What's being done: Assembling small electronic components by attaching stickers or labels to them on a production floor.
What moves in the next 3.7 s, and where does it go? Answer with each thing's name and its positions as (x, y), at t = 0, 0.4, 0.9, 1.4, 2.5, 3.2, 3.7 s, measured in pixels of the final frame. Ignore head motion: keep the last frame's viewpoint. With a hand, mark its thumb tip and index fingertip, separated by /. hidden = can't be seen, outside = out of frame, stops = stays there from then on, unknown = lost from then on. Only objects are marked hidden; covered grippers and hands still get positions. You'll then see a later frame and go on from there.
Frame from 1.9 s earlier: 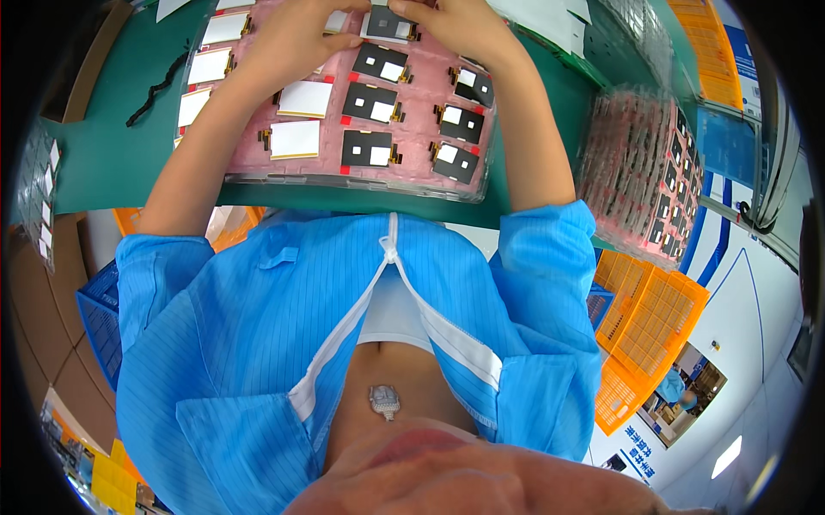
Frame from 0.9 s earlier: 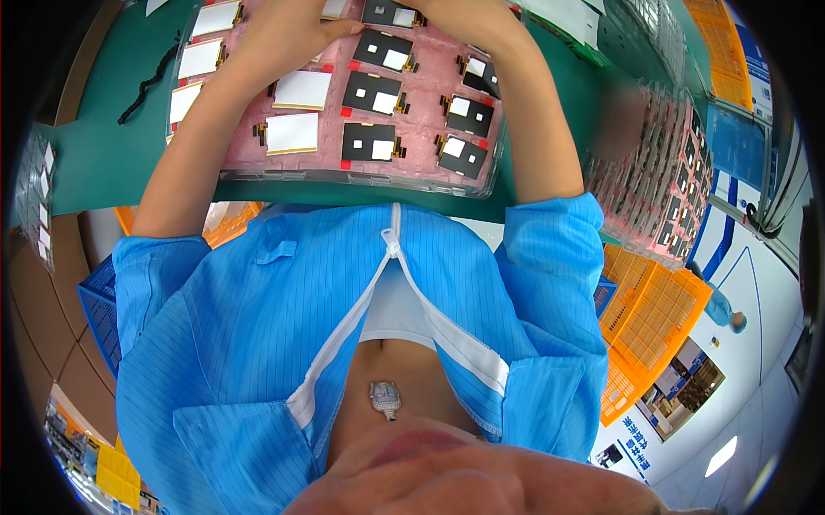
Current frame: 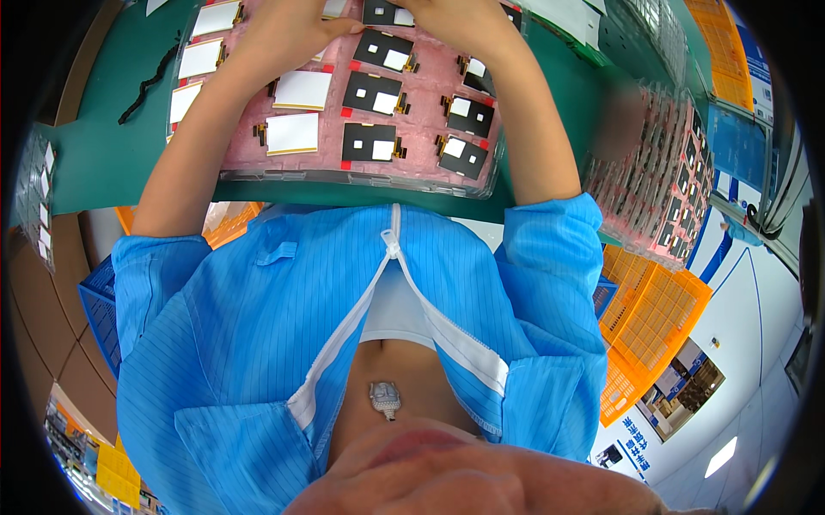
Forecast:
left hand: (349, 31)/outside (346, 30)/outside (347, 32)/outside (345, 33)/outside (347, 32)/outside (352, 29)/outside outside
right hand: outside outside outside outside outside (388, 1)/outside outside

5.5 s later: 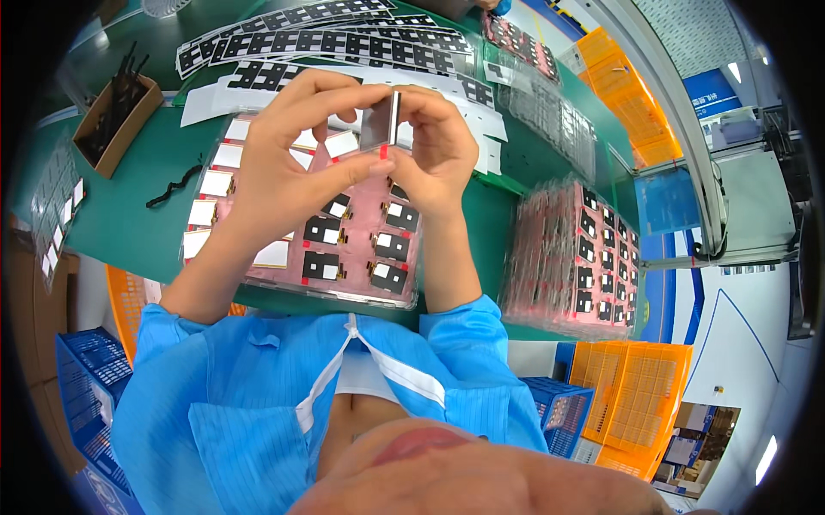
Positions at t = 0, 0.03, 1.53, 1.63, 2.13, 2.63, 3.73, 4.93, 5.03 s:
small white display module with flex cable: (382, 122) (381, 121) (267, 119) (290, 118) (339, 165) (346, 173) stops
black sticker with square cutouts: (394, 120) (394, 118) (468, 92) (465, 98) (438, 110) hidden (346, 166) stops
left hand: (374, 168)/(385, 93) (375, 165)/(386, 92) (257, 104)/(263, 94) (277, 105)/(276, 90) (341, 173)/(328, 149) (336, 179)/(333, 158) (323, 182)/(325, 159) stops
right hand: (367, 154)/(391, 95) (368, 153)/(391, 95) (478, 100)/(488, 91) (462, 99)/(482, 84) (435, 100)/(452, 66) (404, 115)/(402, 99) (353, 159)/(354, 162) stops

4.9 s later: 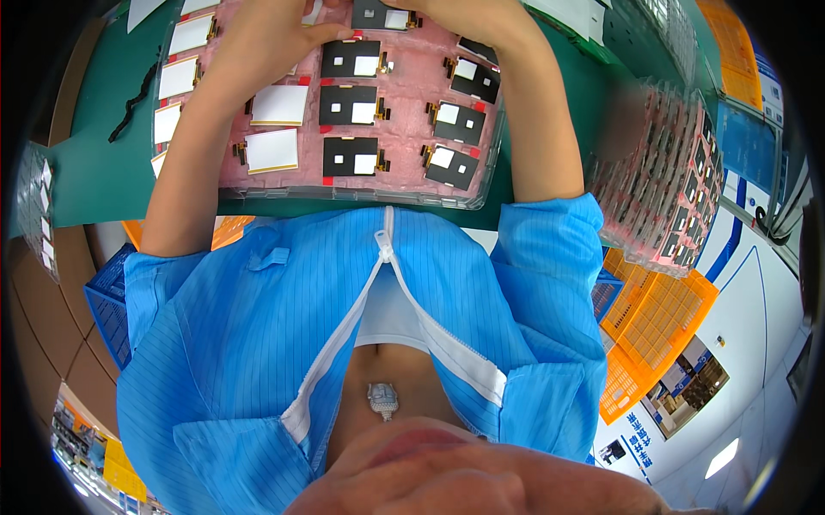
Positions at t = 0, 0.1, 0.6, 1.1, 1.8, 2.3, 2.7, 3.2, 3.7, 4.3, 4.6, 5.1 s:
left hand: (339, 36)/(342, 1) (338, 37)/(341, 2) (338, 34)/(341, 2) (336, 33)/(339, 2) (340, 26)/outside outside outside outside outside outside outside outside
right hand: outside outside/(390, 0) outside (384, 2)/outside outside outside outside outside outside outside outside outside

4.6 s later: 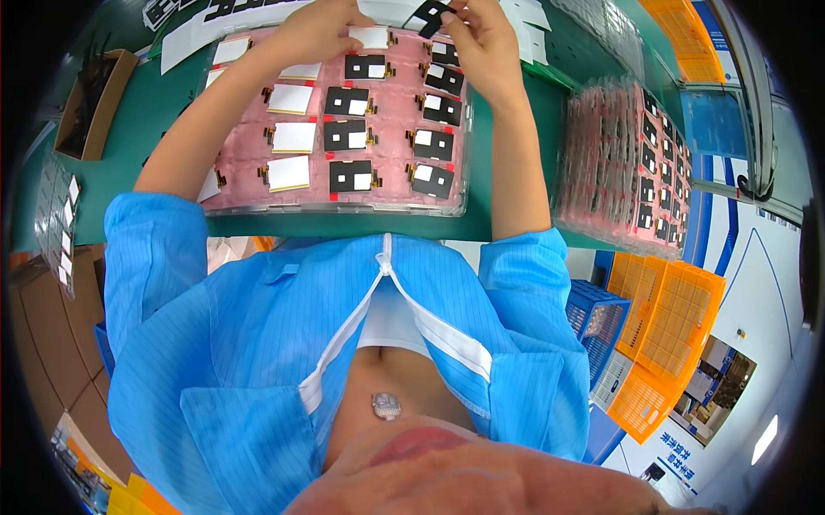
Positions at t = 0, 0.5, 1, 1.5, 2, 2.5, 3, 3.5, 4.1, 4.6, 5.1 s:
black sticker with square cutouts: (429, 15) (416, 28) (372, 36) stops
right hand: (443, 20)/outside (407, 28)/outside (365, 29)/(366, 28) (364, 32)/(365, 33) (362, 32)/(362, 35) (362, 33)/(366, 35) (364, 36)/(370, 34) (365, 36)/(368, 35) (365, 30)/(366, 33) (364, 33)/(366, 36) (361, 36)/(366, 35)

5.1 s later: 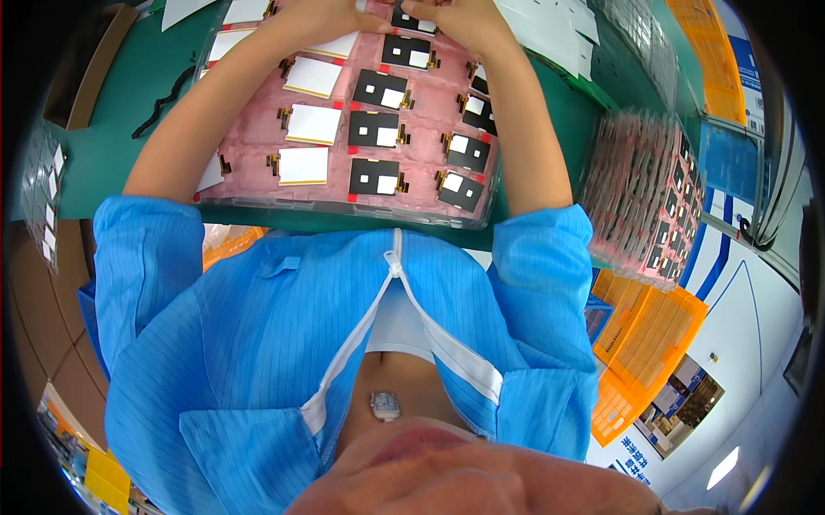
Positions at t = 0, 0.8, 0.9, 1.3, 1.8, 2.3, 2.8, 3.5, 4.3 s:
left hand: (381, 33)/(385, 3) (388, 28)/(401, 2) (386, 29)/(399, 2) (373, 22)/outside (375, 22)/(386, 5) (393, 61)/(405, 31) outside outside (279, 177)/(285, 136)
right hand: (400, 9)/(405, 10) (422, 9)/(427, 8) (420, 9)/(425, 9) (420, 27)/(423, 5) outside outside outside (435, 2)/(440, 3) (333, 153)/(336, 136)

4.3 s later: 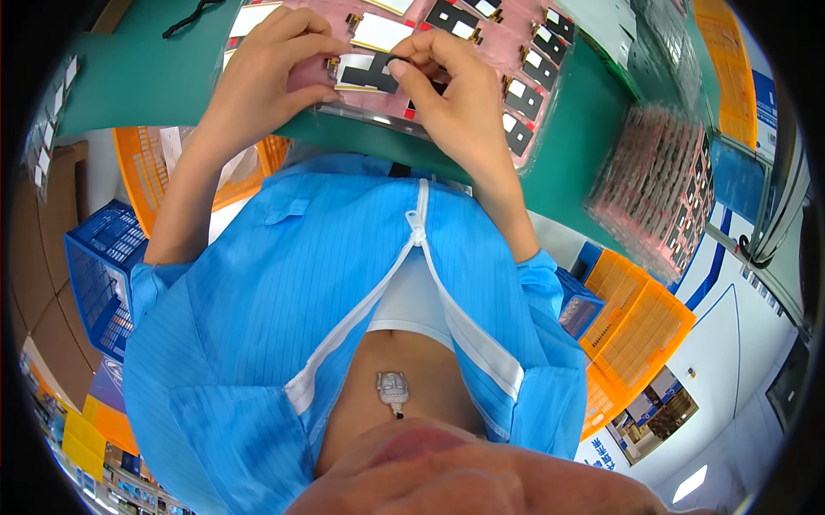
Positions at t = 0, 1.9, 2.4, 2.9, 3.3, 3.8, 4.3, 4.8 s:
left hand: (318, 94)/(338, 49) (344, 93)/(354, 51) (339, 96)/(344, 51) (324, 92)/(344, 49) (326, 62)/(356, 27) outside stops
right hand: (391, 71)/(396, 56) (387, 72)/(391, 61) (387, 79)/(387, 64) (392, 78)/(403, 60) (513, 2)/outside outside outside outside

